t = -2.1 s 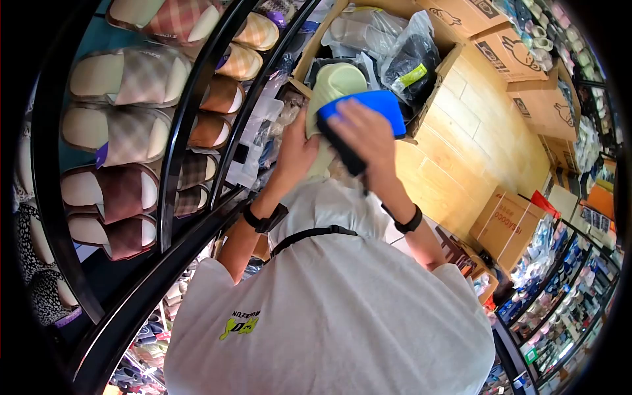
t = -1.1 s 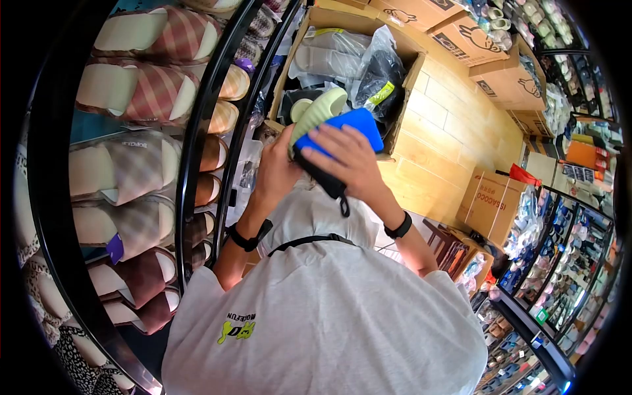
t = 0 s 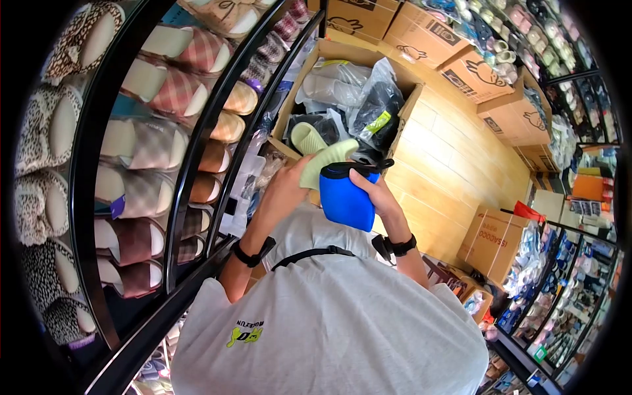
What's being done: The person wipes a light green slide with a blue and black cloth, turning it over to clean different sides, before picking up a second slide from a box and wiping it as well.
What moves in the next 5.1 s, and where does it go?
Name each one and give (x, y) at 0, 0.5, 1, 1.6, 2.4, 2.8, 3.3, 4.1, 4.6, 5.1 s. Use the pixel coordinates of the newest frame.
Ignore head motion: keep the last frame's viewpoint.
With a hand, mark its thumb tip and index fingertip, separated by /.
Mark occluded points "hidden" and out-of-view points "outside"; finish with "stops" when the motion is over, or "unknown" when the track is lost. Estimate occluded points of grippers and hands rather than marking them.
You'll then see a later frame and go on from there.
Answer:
light green slide: (321, 165) (335, 175) (338, 169) (310, 180) (303, 179) (302, 176) (294, 179) (297, 177) (281, 176) (295, 162)
blue and black cloth mitt: (349, 195) (367, 198) (370, 198) (342, 211) (335, 212) (361, 177) (321, 177) (289, 211) (273, 213) (284, 203)
left hand: (312, 181)/(314, 151) (259, 195)/(286, 161) (285, 174)/(290, 171) (298, 167)/(298, 173) (290, 160)/(308, 168) (279, 161)/(297, 167) (279, 166)/(296, 169) (277, 168)/(294, 171) (254, 180)/(275, 171) (273, 156)/(293, 163)
right hand: (349, 168)/(340, 161) (371, 172)/(363, 165) (381, 171)/(370, 165) (347, 186)/(347, 179) (332, 203)/(333, 187) (345, 183)/(342, 158) (312, 193)/(289, 171) (283, 222)/(262, 207) (268, 230)/(243, 218) (280, 216)/(256, 200)

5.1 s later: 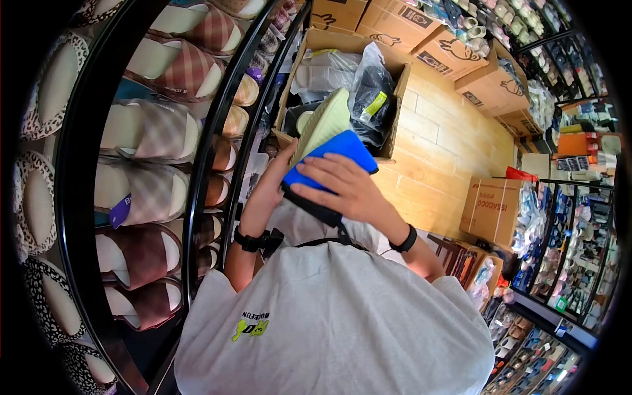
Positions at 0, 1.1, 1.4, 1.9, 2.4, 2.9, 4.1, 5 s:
light green slide: (318, 140) (303, 148) (308, 141) (304, 153) (309, 156) (302, 153) (303, 158) (322, 153)
blue and black cloth mitt: (329, 174) (337, 151) (328, 154) (346, 136) (356, 127) (335, 148) (346, 132) (363, 172)
right hand: (323, 190)/(298, 175) (320, 174)/(303, 146) (318, 176)/(296, 154) (330, 154)/(315, 124) (337, 136)/(333, 104) (323, 163)/(305, 138) (329, 147)/(316, 116) (364, 146)/(354, 130)

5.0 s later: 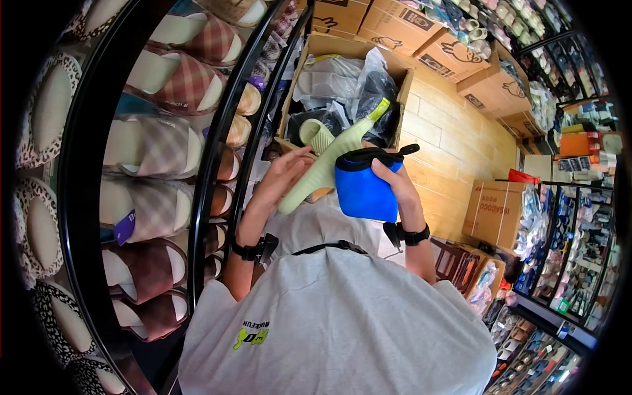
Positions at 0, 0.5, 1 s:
light green slide: (326, 166) (323, 167) (313, 165)
left hand: (305, 155)/(312, 147) (295, 147)/(303, 143) (317, 158)/(324, 150)
right hand: (369, 160)/(358, 142) (359, 165)/(351, 152) (370, 158)/(345, 143)

